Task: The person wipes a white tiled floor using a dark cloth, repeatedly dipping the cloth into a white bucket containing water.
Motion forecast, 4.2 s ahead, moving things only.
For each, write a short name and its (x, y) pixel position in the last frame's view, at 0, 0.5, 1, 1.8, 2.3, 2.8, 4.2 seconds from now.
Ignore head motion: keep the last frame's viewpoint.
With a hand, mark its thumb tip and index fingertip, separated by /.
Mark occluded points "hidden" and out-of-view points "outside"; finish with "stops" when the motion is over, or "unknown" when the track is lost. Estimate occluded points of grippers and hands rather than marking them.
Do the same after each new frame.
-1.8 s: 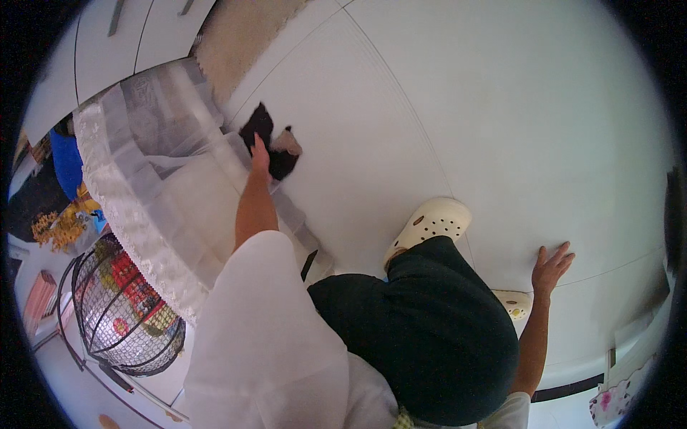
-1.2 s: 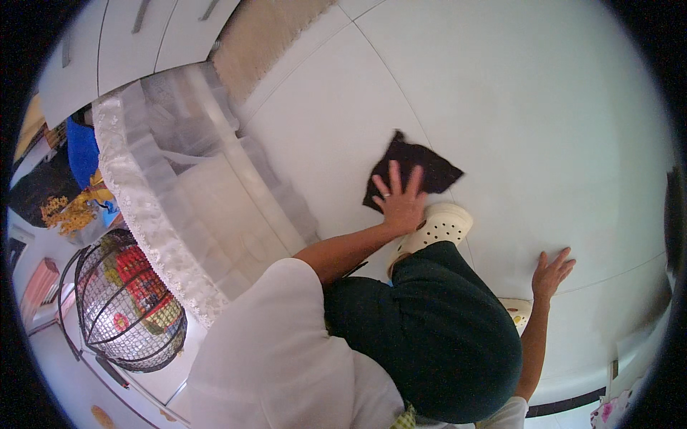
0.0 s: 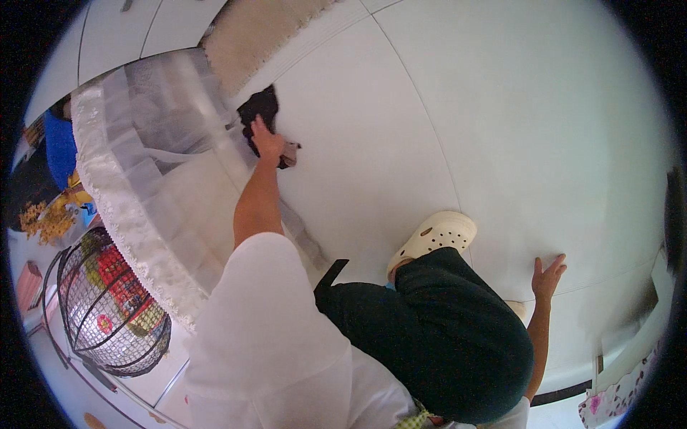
dark brown and beige cloth: (267, 127) (473, 171) (478, 112) (551, 234) (483, 173) (565, 276) (542, 323)
left hand: (274, 136)/(257, 116) (456, 190)/(482, 168) (451, 127)/(475, 97) (538, 240)/(557, 232) (450, 149)/(441, 142) (491, 168)/(495, 149) (524, 176)/(543, 171)
right hand: (538, 259)/(561, 254) (530, 256)/(557, 252) (563, 267)/(572, 264) (555, 284)/(560, 282) (467, 183)/(477, 163) (558, 277)/(568, 280) (535, 319)/(543, 323)

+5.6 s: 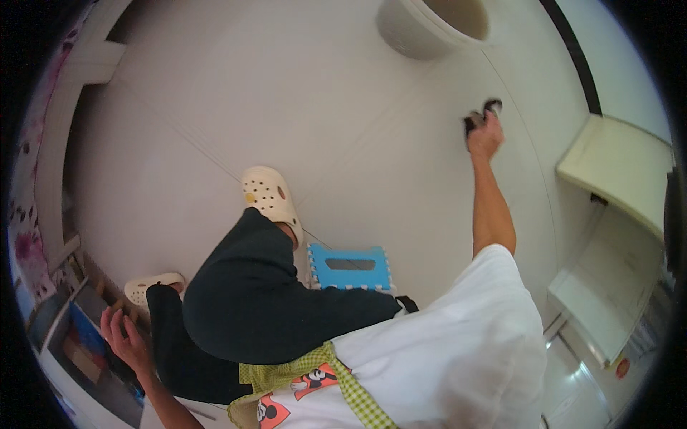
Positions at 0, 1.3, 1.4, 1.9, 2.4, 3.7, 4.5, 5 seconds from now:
dark brown and beige cloth: (482, 120) (195, 163) (177, 208) (194, 263) (213, 284) (196, 131) (378, 104) (324, 178)
left hand: (122, 321)/(117, 314) (110, 339)/(106, 332) (111, 354)/(107, 345) (117, 387)/(119, 389) (114, 378)/(116, 379) (115, 357)/(112, 350) (116, 309)/(116, 305) (126, 296)/(125, 293)
right hand: (475, 122)/(481, 112) (190, 167)/(181, 157) (182, 209)/(171, 213) (194, 281)/(191, 279) (221, 300)/(220, 298) (192, 131)/(179, 128) (374, 116)/(369, 97) (332, 193)/(322, 174)

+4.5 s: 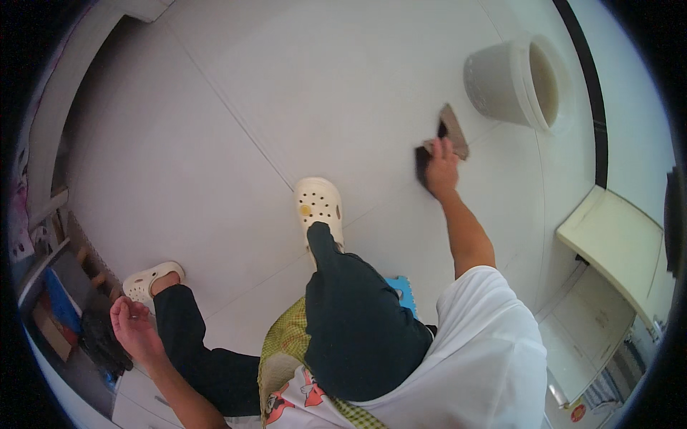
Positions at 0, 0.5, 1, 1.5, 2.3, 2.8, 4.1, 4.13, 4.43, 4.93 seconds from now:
dark brown and beige cloth: (441, 149) (377, 205) (488, 197) (450, 214) (319, 248) (338, 169) (475, 210) (474, 211) (511, 162) (293, 154)
left hand: (120, 305)/(120, 298) (132, 288)/(130, 282) (143, 284)/(141, 279) (137, 291)/(136, 285) (153, 318)/(151, 312) (155, 314)/(155, 310) (125, 351)/(125, 345) (123, 348)/(124, 343) (119, 293)/(125, 289) (206, 180)/(217, 181)
right hand: (434, 158)/(436, 140) (380, 221)/(378, 202) (470, 199)/(474, 193) (444, 220)/(446, 211) (315, 275)/(308, 270) (341, 187)/(330, 174) (480, 192)/(480, 189) (481, 194)/(480, 191) (521, 166)/(515, 152) (296, 174)/(283, 170)

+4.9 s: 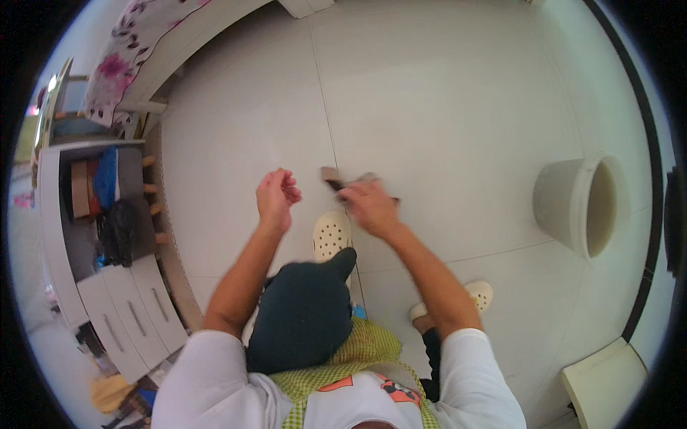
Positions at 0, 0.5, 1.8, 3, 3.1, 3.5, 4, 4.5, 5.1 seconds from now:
dark brown and beige cloth: (356, 187) (414, 126) (426, 176) (292, 36) (323, 29) (450, 31) (326, 43) outside (549, 101)
left hand: (280, 169)/(287, 175) (288, 185)/(294, 188) (432, 174)/(426, 156) (305, 31)/(296, 29) (332, 25)/(320, 22) (462, 41)/(454, 29) (327, 41)/(315, 39) outside (549, 121)/(555, 117)
right hand: (352, 204)/(343, 196) (408, 139)/(408, 125) (450, 166)/(445, 151) (470, 135)/(483, 121) (475, 138)/(489, 123) (472, 136)/(486, 121) (472, 136)/(485, 122) (464, 136)/(477, 122) (458, 139)/(471, 126)

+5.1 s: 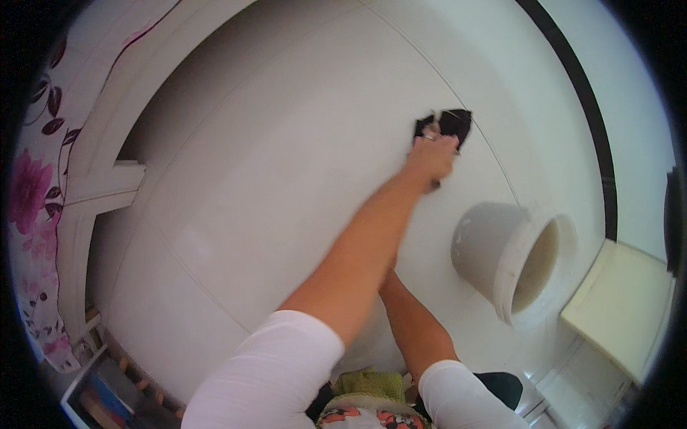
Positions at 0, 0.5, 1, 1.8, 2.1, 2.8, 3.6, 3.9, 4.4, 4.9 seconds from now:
dark brown and beige cloth: (441, 136) (438, 140) (416, 221) (465, 298) (493, 300) (482, 327) (451, 348) (514, 286) (489, 272) (517, 300)
left hand: (449, 157)/(454, 142) (294, 205)/(283, 184) (297, 203)/(284, 182) (512, 309)/(539, 284) (502, 300)/(524, 278) (499, 292)/(519, 269) (499, 297)/(521, 275) (504, 301)/(526, 278) stops
right hand: (351, 244)/(358, 219) (398, 157)/(426, 137) (391, 239)/(395, 218) (444, 302)/(449, 287) (481, 300)/(491, 290) (472, 332)/(474, 324) (442, 358)/(441, 349) (511, 283)/(520, 273) (480, 270)/(481, 256) (517, 294)/(526, 286)

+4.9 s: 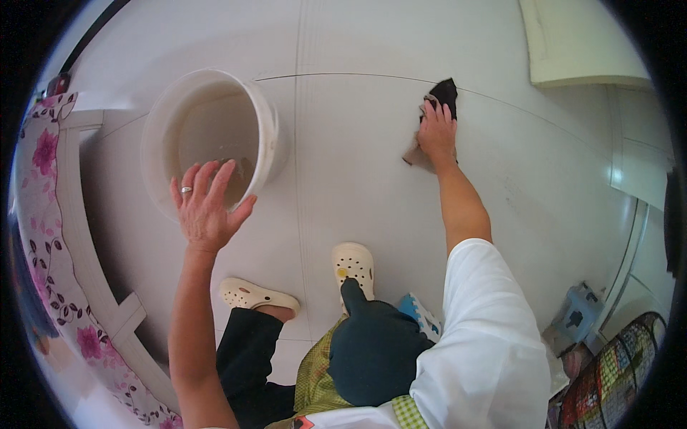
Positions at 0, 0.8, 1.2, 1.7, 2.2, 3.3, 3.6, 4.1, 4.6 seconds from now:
dark brown and beige cloth: (434, 125) (464, 169) (415, 254) (431, 258) (520, 233) (478, 244) (507, 214) (480, 246) (494, 182)
left hand: (246, 198)/(229, 163) (245, 190)/(231, 159) (229, 188)/(216, 159) (239, 183)/(225, 147) (226, 211)/(216, 182) (252, 221)/(255, 186) (242, 221)/(241, 186) (249, 207)/(244, 169) (240, 172)/(224, 134)
right hand: (426, 120)/(429, 102) (457, 175)/(455, 155) (416, 273)/(404, 258) (426, 278)/(419, 271) (514, 244)/(517, 233) (486, 241)/(493, 244) (514, 211)/(519, 216) (481, 236)/(494, 234) (489, 195)/(499, 180)

